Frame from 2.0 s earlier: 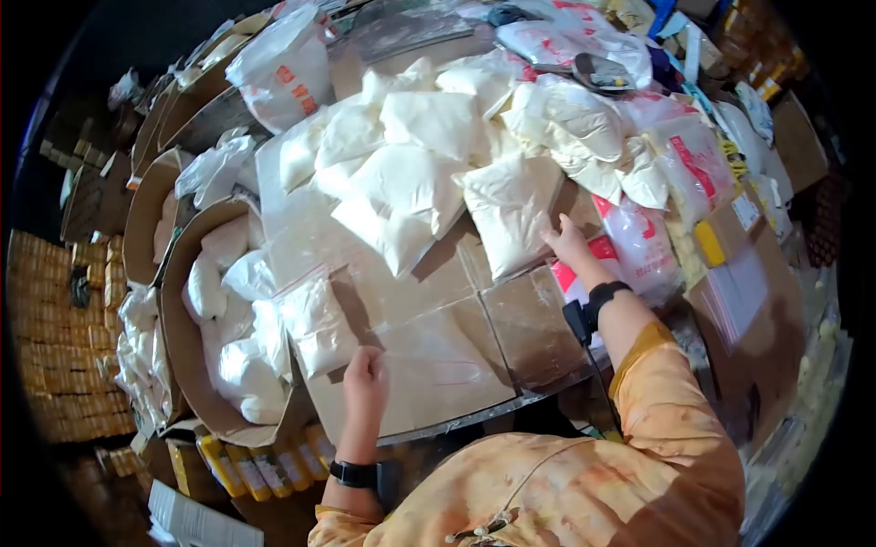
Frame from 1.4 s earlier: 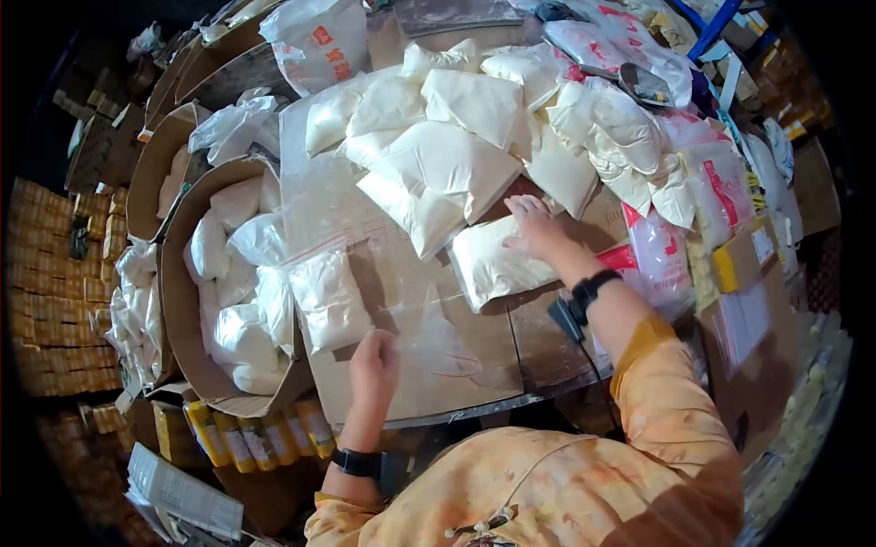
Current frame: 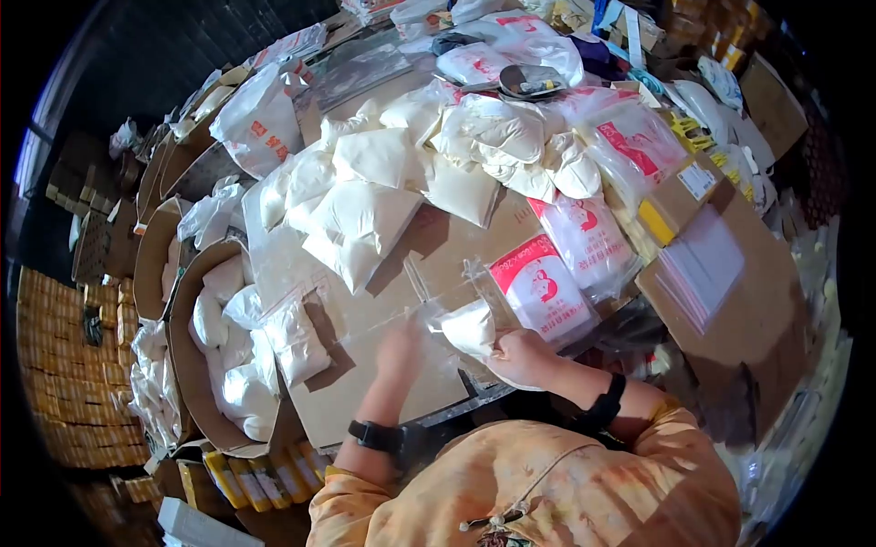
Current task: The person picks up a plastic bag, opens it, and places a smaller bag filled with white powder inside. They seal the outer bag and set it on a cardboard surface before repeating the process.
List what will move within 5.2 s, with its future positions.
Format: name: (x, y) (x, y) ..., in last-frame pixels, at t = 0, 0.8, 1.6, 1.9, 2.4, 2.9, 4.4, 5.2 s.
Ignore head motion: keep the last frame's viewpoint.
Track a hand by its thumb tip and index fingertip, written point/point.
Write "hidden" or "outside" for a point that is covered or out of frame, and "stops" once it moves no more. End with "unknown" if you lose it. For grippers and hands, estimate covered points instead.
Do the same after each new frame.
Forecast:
small bag of white powder: (482, 342) (469, 351) (466, 350) (476, 352) (472, 353) (477, 354) (459, 344) (465, 355)
clear zip bag with red seal: (427, 332) (433, 308) (442, 310) (450, 311) (450, 312) (458, 312) (446, 299) (452, 311)
left hand: (425, 333)/(418, 314) (442, 316)/(437, 312) (475, 342)/(478, 328) (449, 356)/(439, 339) (456, 362)/(430, 343) (461, 361)/(433, 345) (429, 345)/(423, 340) (446, 352)/(448, 350)
right hand: (486, 360)/(490, 350) (471, 321)/(473, 324) (478, 324)/(479, 316) (497, 317)/(496, 315) (491, 320)/(488, 316) (500, 337)/(502, 335) (488, 326)/(486, 325) (481, 335)/(470, 336)

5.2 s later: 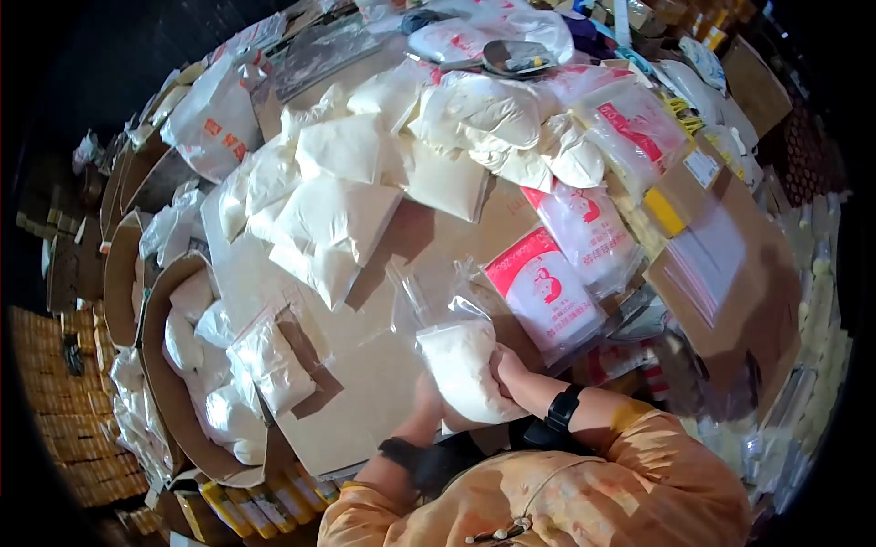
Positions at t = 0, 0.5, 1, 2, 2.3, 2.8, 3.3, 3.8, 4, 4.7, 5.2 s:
small bag of white powder: (465, 369) (488, 378) (489, 361) (490, 374) (485, 385) (478, 359) (482, 342) (480, 369) (479, 377) (478, 363) (489, 358)
clear zip bag with red seal: (446, 321) (486, 362) (489, 358) (488, 376) (482, 385) (478, 362) (482, 342) (480, 369) (479, 377) (478, 363) (489, 358)
left hand: (444, 369)/(446, 365) (486, 389)/(477, 373) (478, 362)/(482, 348) (463, 402)/(456, 401) (432, 397)/(442, 416) (442, 361)/(437, 360) (458, 368)/(469, 349) (438, 390)/(436, 390) (438, 398)/(439, 395) (424, 355)/(425, 351) (434, 385)/(428, 382)
right hand: (480, 346)/(469, 346) (499, 360)/(489, 357) (509, 359)/(508, 358) (520, 356)/(523, 352) (532, 370)/(530, 383) (508, 410)/(508, 390) (515, 357)/(514, 354) (524, 384)/(523, 381) (523, 385)/(519, 377) (532, 367)/(533, 366) (550, 342)/(553, 342)

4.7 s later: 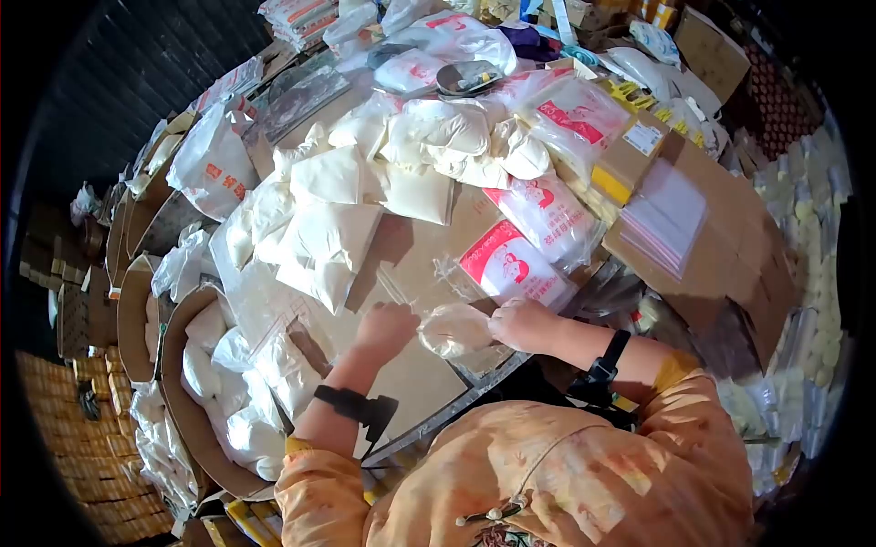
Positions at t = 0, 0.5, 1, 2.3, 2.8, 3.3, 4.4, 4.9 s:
left hand: (409, 330)/(409, 327) (418, 351)/(413, 349) (456, 350)/(442, 314) (432, 332)/(437, 332) (435, 341)/(434, 332) (431, 340)/(432, 335) stops
right hand: (501, 329)/(503, 329) (511, 304)/(514, 304) (481, 335)/(471, 303) (487, 305)/(484, 307) (469, 313)/(463, 295) (454, 325)/(459, 318) (436, 333)/(441, 328) (432, 330)/(440, 327)

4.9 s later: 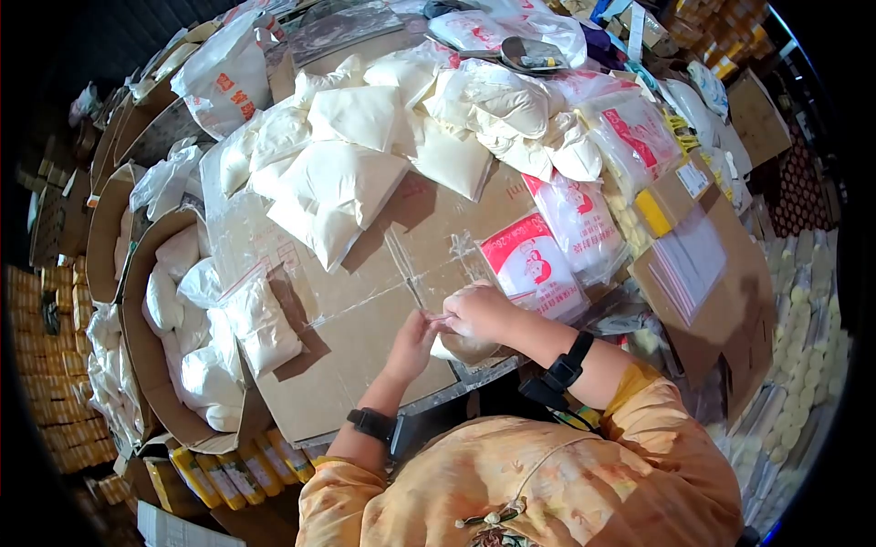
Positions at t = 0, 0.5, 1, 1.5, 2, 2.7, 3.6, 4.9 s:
small bag of white powder: (465, 342) (464, 341) (464, 341) (455, 351) (456, 335) (493, 325) (512, 324) (477, 328)
clear zip bag with red seal: (463, 338) (462, 337) (461, 337) (453, 345) (455, 330) (496, 321) (514, 318) (481, 325)
left hand: (437, 322)/(439, 323) (436, 324)/(438, 325) (435, 324)/(436, 326) (444, 322)/(443, 319) (438, 329)/(433, 325) (488, 320)/(481, 309) (529, 297)/(519, 294) (404, 337)/(399, 325)
right hand: (448, 319)/(455, 317) (454, 319)/(459, 315) (453, 319)/(456, 315) (457, 321)/(465, 317) (469, 318)/(471, 312) (526, 301)/(522, 294) (524, 297)/(520, 297) (519, 290)/(523, 269)

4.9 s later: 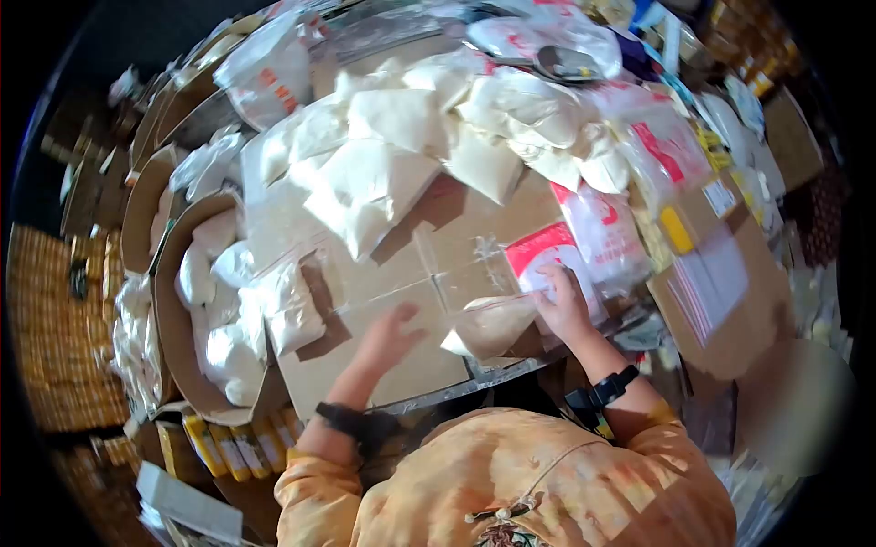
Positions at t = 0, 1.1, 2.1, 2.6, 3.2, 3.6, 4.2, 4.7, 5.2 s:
small bag of white powder: (489, 327) (487, 329) (306, 296) stops
clear zip bag with red seal: (493, 324) (492, 327) (306, 290) stops
clear zip bag with red seal: hidden hidden hidden hidden (715, 276) (718, 275) (647, 223) (470, 281) (467, 310)
left hand: (419, 328)/(416, 317) (446, 337)/(443, 328) (309, 324)/(278, 295) (317, 342)/(300, 316) (406, 312)/(401, 289) (452, 305)/(454, 286) (551, 307)/(552, 295) (473, 303)/(472, 308) (461, 308)/(466, 309)
right hand: (533, 294)/(538, 274) (556, 296)/(554, 281) (323, 303)/(330, 287) (514, 293)/(517, 295) (706, 290)/(707, 291) (713, 295)/(715, 297) (639, 265)/(638, 272) (490, 322)/(480, 299) (479, 299)/(461, 298)

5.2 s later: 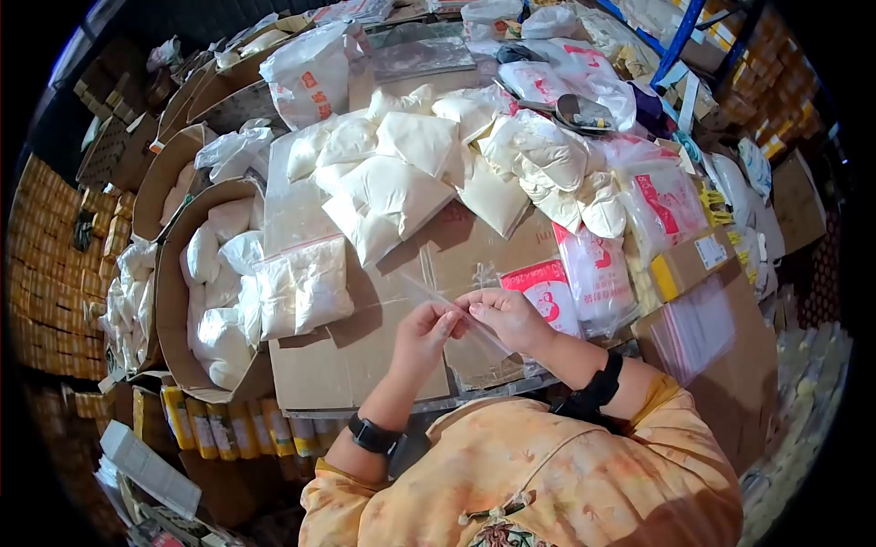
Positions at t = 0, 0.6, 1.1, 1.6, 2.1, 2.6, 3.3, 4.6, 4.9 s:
clear zip bag with red seal: (458, 317) (458, 341) (451, 293) (415, 323) (357, 306) (346, 304) (362, 304) (443, 289) (458, 276)
small bag of white powder: (602, 206) (602, 206) (602, 206) (604, 206) (583, 237) (456, 324) (466, 307) (467, 354) (473, 346)
left hand: (453, 314)/(458, 316) (456, 331)/(460, 337) (429, 335)/(423, 346) (391, 329)/(388, 329) (333, 326)/(332, 333) (321, 326)/(318, 334) (340, 317)/(335, 321) (471, 313)/(468, 309) (458, 333)/(457, 327)
right hand: (471, 308)/(455, 306) (459, 340)/(459, 344) (498, 287)/(504, 291) (624, 226)/(605, 239) (597, 203)/(594, 217) (496, 299)/(503, 304) (489, 313)/(488, 310) (459, 328)/(460, 329) (481, 307)/(484, 304)

